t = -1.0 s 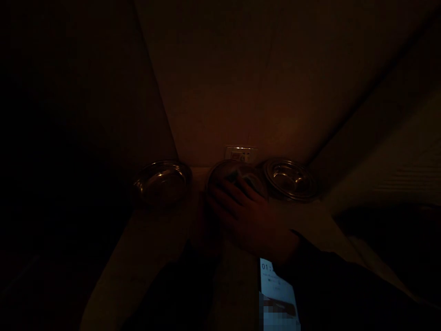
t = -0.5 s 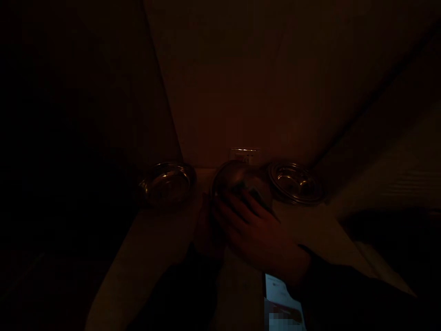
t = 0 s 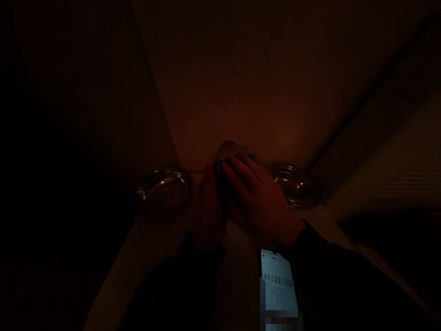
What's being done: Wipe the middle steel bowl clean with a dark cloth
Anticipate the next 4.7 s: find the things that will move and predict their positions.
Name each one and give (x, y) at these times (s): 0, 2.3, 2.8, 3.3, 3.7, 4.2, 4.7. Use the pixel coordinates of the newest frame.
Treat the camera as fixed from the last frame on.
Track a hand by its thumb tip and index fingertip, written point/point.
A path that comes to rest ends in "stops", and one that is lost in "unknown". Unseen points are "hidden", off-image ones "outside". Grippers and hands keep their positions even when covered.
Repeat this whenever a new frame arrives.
steel bowl: (233, 175) hidden hidden (249, 161) stops
dark cloth: (236, 167) (250, 151) (265, 149) (258, 152) (258, 150) (249, 154) (255, 152)
right hand: (225, 202)/(220, 172) (256, 152)/(252, 131) (268, 145)/(257, 135) (262, 150)/(256, 137) (263, 148)/(256, 135) (250, 161)/(251, 140) (258, 155)/(254, 137)

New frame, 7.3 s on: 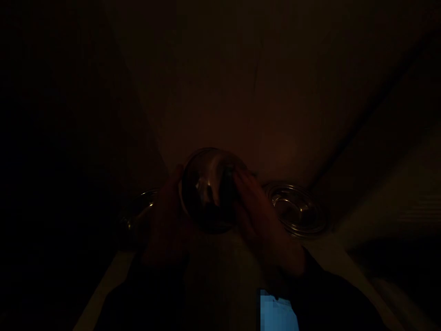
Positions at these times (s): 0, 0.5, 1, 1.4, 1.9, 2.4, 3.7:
steel bowl: hidden (217, 188) (219, 192) (221, 194) (220, 190) (228, 189) (232, 190)
dark cloth: (229, 188) (227, 191) (224, 191) (219, 200) (220, 194) (223, 200) (245, 181)
right hand: (237, 200)/(232, 168) (230, 207)/(230, 169) (226, 207)/(224, 173) (223, 211)/(217, 179) (214, 227)/(204, 199) (225, 215)/(219, 185) (241, 190)/(240, 165)

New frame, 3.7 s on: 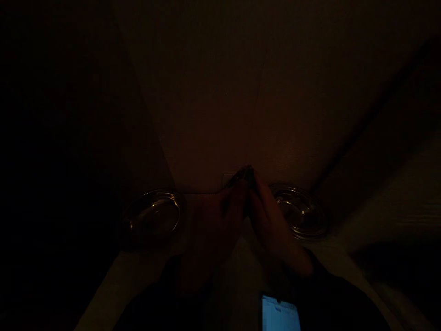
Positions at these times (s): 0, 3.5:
dark cloth: (249, 184) (263, 185)
right hand: (246, 194)/(245, 169) (267, 191)/(268, 161)

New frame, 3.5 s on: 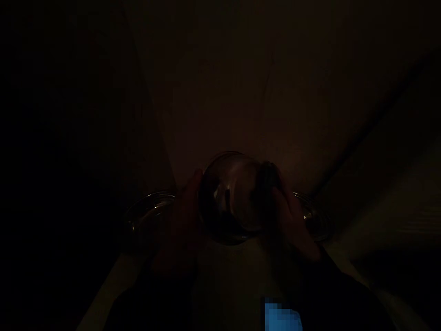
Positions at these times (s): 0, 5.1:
dark cloth: (266, 188) (231, 201)
right hand: (270, 194)/(272, 165) (232, 224)/(222, 194)

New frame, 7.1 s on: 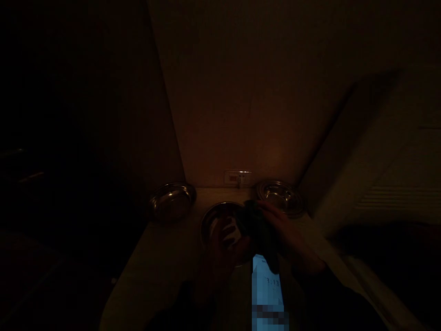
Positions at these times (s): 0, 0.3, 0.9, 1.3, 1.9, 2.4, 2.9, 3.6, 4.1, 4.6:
steel bowl: (227, 230) (225, 241) (225, 241) (225, 241) (225, 241) (224, 236) (224, 233) (227, 234) (226, 232) (222, 234)
dark cloth: (258, 230) (242, 240) (234, 244) (222, 256) (237, 242) (229, 234) (231, 228) (224, 234) (208, 236) (206, 251)
left hand: (245, 236)/(230, 213) (217, 227)/(219, 223) (195, 218)/(203, 220) (208, 225)/(216, 219) (211, 224)/(209, 220) unknown
right hand: (258, 207)/(249, 203) (247, 219)/(245, 205) (255, 216)/(252, 208) (253, 220)/(254, 202) (245, 221)/(242, 210) (227, 238)/(220, 220) (236, 224)/(224, 209) (223, 231)/(216, 223) (208, 228)/(199, 221) (205, 259)/(193, 251)

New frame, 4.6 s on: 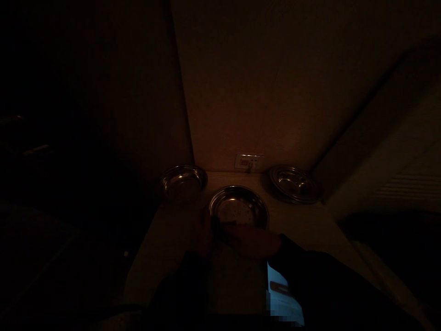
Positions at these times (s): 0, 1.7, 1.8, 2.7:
dark cloth: (223, 230) (228, 234) (230, 235) (243, 242)
right hand: (223, 237)/(210, 229) (230, 246)/(216, 238) unknown

